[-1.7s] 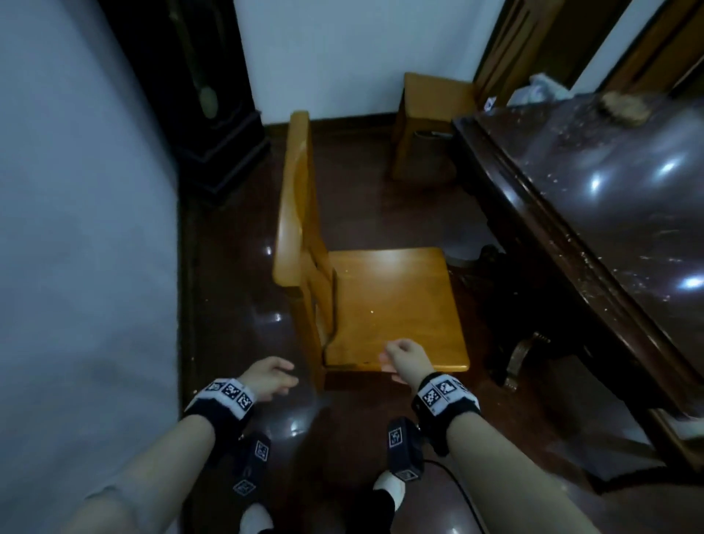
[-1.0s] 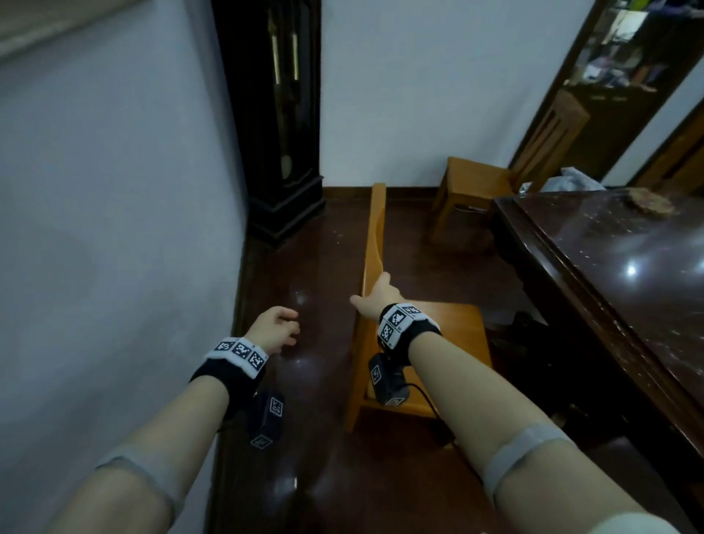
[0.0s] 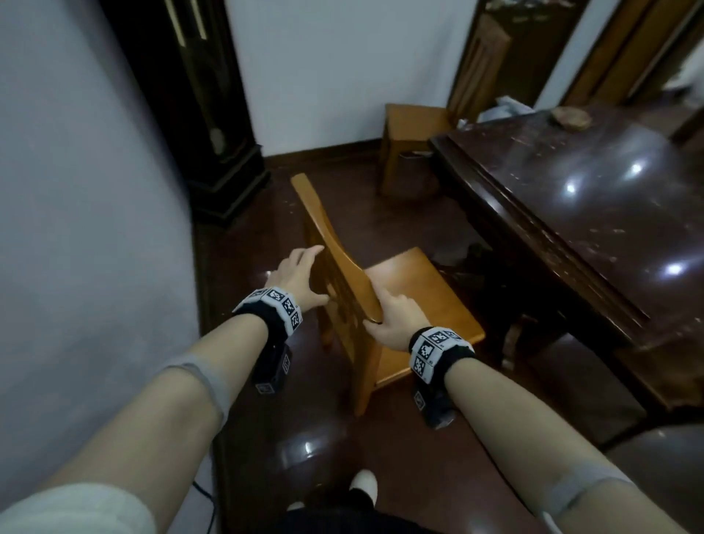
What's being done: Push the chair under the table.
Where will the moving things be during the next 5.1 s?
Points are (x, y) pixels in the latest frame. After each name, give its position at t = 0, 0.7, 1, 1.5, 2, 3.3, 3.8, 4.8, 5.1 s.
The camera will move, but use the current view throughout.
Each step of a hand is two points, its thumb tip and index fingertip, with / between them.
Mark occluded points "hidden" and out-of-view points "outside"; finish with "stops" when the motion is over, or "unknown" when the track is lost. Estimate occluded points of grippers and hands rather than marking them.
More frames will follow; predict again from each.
light brown wooden chair: (368, 308) (379, 311) (392, 295) (412, 267) (406, 257) (406, 222) (431, 211) (420, 203) (413, 201)
left hand: (328, 297)/(320, 245) (362, 297)/(360, 270) (388, 281)/(383, 258) (416, 248)/(420, 232) (390, 237)/(390, 216) (402, 205)/(408, 190) (430, 196)/(436, 182) (420, 187)/(420, 171) (415, 188)/(415, 174)
right hand: (362, 317)/(371, 275) (385, 320)/(404, 302) (411, 300)/(432, 282) (444, 275)/(465, 263) (431, 257)/(463, 271) (427, 227)/(453, 248) (458, 216)/(483, 234) (443, 216)/(464, 236) (436, 208)/(464, 238)

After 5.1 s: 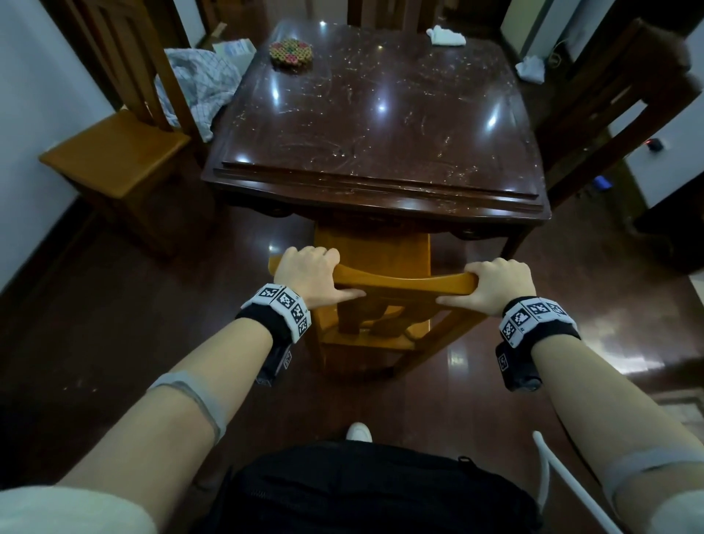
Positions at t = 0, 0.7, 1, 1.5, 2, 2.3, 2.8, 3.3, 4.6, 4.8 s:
light brown wooden chair: (374, 303) (367, 289) (369, 271) (370, 256) (377, 260) (379, 266) (373, 261) (370, 258) (267, 228) (267, 228)
left hand: (364, 290)/(329, 268) (347, 274)/(317, 251) (351, 260)/(321, 238) (349, 246)/(322, 224) (350, 245)/(316, 231) (350, 251)/(315, 239) (350, 248)/(317, 233) (352, 244)/(320, 230) (20, 196)/(36, 199) outside
right hand: (435, 299)/(470, 292) (419, 285)/(457, 283) (421, 269)/(455, 266) (417, 254)/(450, 250) (414, 254)/(447, 252) (415, 257)/(449, 254) (415, 254)/(448, 249) (418, 249)/(448, 245) (117, 214)/(118, 214) (96, 211)/(97, 212)

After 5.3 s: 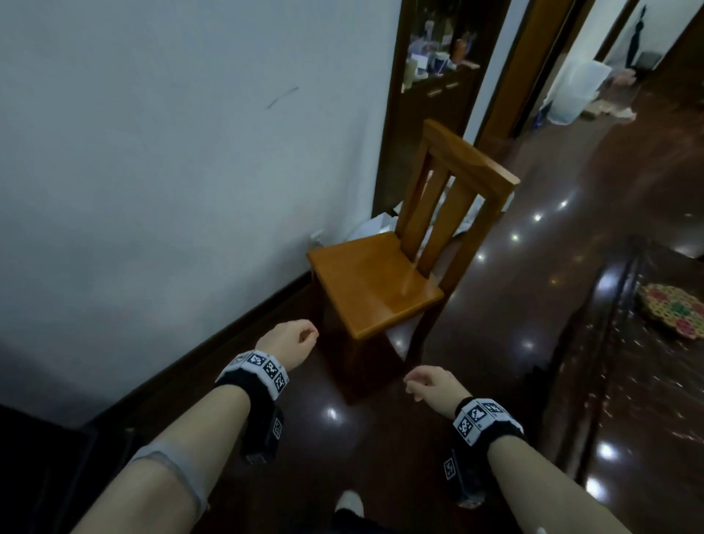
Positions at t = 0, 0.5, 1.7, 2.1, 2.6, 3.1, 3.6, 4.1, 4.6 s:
light brown wooden chair: (398, 264) (398, 264) (386, 273) (389, 281) (399, 306) (400, 304) (402, 314) (417, 336) (420, 333)
left hand: (315, 332)/(320, 336) (314, 277)/(318, 283) (340, 301)/(331, 310) (348, 308)/(336, 317) (396, 368)/(389, 385) (342, 322)/(334, 324) (338, 328)/(324, 323) (378, 378)/(363, 378) (376, 371)/(369, 373)
right hand: (407, 384)/(402, 386) (385, 315)/(380, 316) (359, 328)/(363, 341) (370, 341)/(373, 352) (441, 383)/(447, 393) (403, 372)/(409, 385) (366, 357)/(363, 374) (424, 395)/(422, 414) (435, 403)/(437, 413)

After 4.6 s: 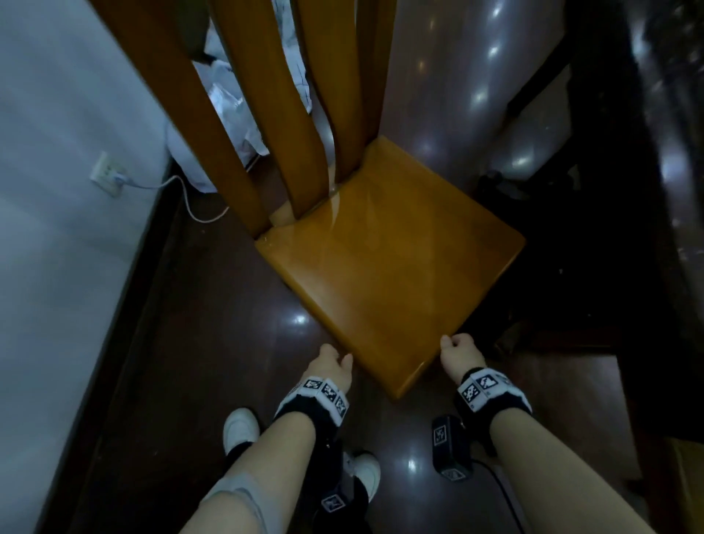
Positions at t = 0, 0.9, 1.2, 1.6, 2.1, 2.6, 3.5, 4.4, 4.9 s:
light brown wooden chair: (363, 237) (356, 211) (356, 211) (356, 211) (356, 211) (370, 200) (364, 240) (386, 266) (394, 267)
left hand: (347, 352)/(338, 358) outside outside outside outside outside outside outside outside
right hand: (449, 336)/(454, 340) outside outside outside outside outside outside outside outside

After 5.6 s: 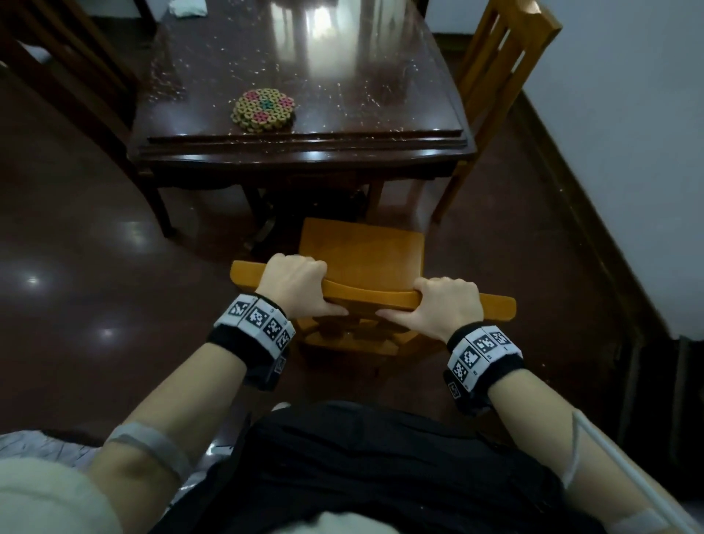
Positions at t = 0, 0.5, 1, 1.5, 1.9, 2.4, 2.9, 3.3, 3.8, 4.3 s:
light brown wooden chair: (363, 297) (331, 283) (329, 282) (313, 263) (301, 254) (296, 238) (299, 232) (298, 236) (299, 233) (308, 214)
left hand: (348, 306)/(314, 284) (329, 294)/(288, 283) (320, 287)/(283, 274) (289, 264)/(254, 252) (272, 245)/(239, 234) (272, 214)/(242, 202) (273, 211)/(244, 199) (271, 215)/(244, 203) (275, 213)/(246, 201) (293, 195)/(261, 186)
right hand: (379, 311)/(419, 303) (357, 284)/(392, 269) (349, 275)/(386, 267) (314, 258)/(354, 248) (298, 242)/(339, 233) (299, 209)/(337, 203) (317, 206)/(347, 193) (313, 211)/(350, 205) (318, 209)/(354, 201) (332, 192)/(364, 180)

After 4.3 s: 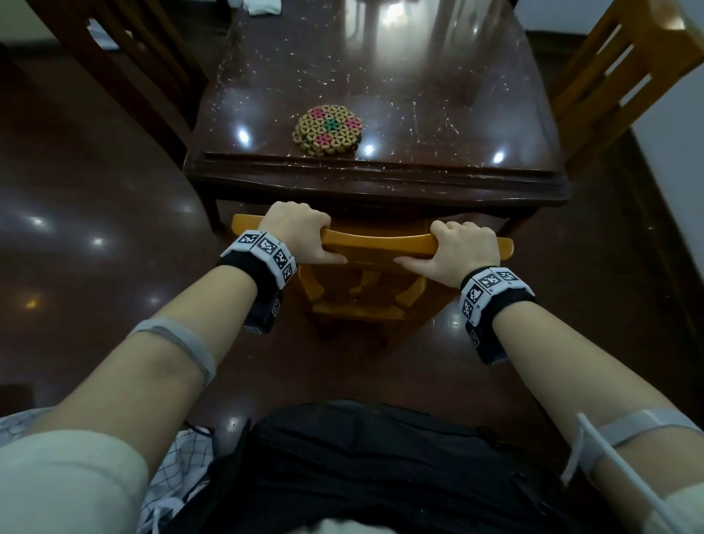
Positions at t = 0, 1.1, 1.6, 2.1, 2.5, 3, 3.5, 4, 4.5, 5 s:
light brown wooden chair: (363, 270) (381, 261) (383, 270) (330, 277) (302, 257) hidden hidden hidden hidden hidden
left hand: (350, 257)/(315, 239) (367, 251)/(334, 235) (365, 251)/(342, 229) (277, 251)/(283, 217) (138, 240)/(148, 237) (6, 184)/(18, 188) outside outside outside outside
right hand: (397, 259)/(437, 245) (416, 249)/(454, 237) (417, 250)/(451, 237) (371, 242)/(374, 204) (135, 233)/(143, 219) (35, 190)/(48, 191) outside outside outside outside

